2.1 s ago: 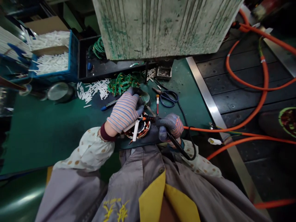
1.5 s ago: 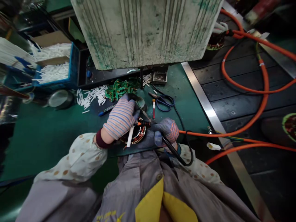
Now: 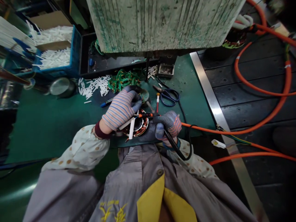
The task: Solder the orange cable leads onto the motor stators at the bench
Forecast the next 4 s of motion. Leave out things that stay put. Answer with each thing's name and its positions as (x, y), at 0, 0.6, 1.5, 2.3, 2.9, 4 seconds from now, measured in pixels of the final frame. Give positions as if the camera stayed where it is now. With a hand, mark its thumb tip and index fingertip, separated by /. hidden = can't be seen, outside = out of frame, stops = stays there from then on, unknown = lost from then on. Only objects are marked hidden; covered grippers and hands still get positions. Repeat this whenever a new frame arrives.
black corded soldering iron: (170, 139) (170, 139) (158, 114) (171, 137) stops
right hand: (154, 123)/(151, 120) (154, 125)/(150, 123) (150, 105)/(146, 100) (150, 126)/(149, 122) (153, 118)/(150, 117) (152, 121)/(148, 118)

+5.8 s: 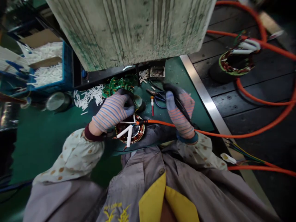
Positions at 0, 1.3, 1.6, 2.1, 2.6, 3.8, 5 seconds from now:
copper-wound stator with orange cable: (131, 130) (131, 130) (131, 130) (134, 130) (136, 129) (238, 62) (248, 85)
black corded soldering iron: (180, 106) (152, 88) stops
orange cable with white connector: hidden hidden hidden hidden hidden (217, 11) (208, 31)
left hand: (132, 106)/(129, 107) (130, 109)/(131, 108) (106, 109)/(112, 105) (117, 125)/(122, 120) (107, 121)/(112, 112) unknown
right hand: (169, 96)/(164, 90) (157, 111)/(154, 102) (158, 120)/(155, 115) unknown

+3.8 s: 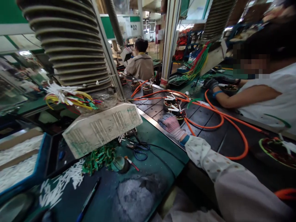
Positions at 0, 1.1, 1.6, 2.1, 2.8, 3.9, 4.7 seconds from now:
copper-wound stator with orange cable: (174, 113) (205, 131) stops
orange cable with white connector: (150, 99) (153, 101) (165, 108) (164, 106) (167, 111) (167, 112) (171, 114)
right hand: (159, 124)/(160, 123) (136, 104)/(135, 102) (154, 108)/(154, 107) (150, 115)/(149, 112) (146, 124)/(149, 123) stops

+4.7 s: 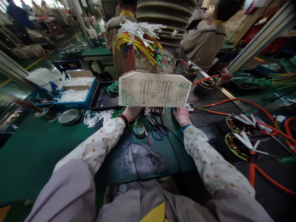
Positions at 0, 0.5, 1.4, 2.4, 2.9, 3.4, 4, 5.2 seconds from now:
copper-wound stator with orange cable: (191, 73) (191, 73) (191, 73) (191, 73) (191, 73) (194, 84) (205, 116) (170, 157)
orange cable with white connector: (214, 112) (216, 115) (218, 112) (237, 111) (237, 111) (237, 111) hidden hidden
left hand: (138, 108)/(139, 106) (134, 126)/(136, 124) (131, 126)/(136, 121) unknown
right hand: (174, 108)/(175, 109) (174, 108)/(176, 110) (173, 107)/(173, 106) (194, 83)/(197, 83) unknown

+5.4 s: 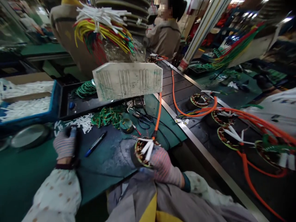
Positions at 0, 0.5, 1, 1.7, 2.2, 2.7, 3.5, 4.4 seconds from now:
copper-wound stator with orange cable: (146, 154) (137, 155) (140, 154) (140, 158) (135, 154) (130, 151) stops
short white insulating sleeve: hidden hidden hidden hidden hidden hidden (114, 126) (123, 128)
left hand: (78, 127)/(77, 133) (87, 136)/(88, 134) (138, 154)/(130, 152) (135, 151)/(135, 150) (111, 127)/(113, 129) (116, 129)/(122, 126) (118, 126)/(117, 125) (129, 127)/(125, 129)
right hand: (138, 168)/(139, 160) (154, 138)/(146, 133) (164, 163)/(161, 161) (149, 157)/(139, 142) (128, 136)/(129, 139) (126, 131)/(127, 134) (126, 132)/(124, 133) (126, 137)/(124, 138)

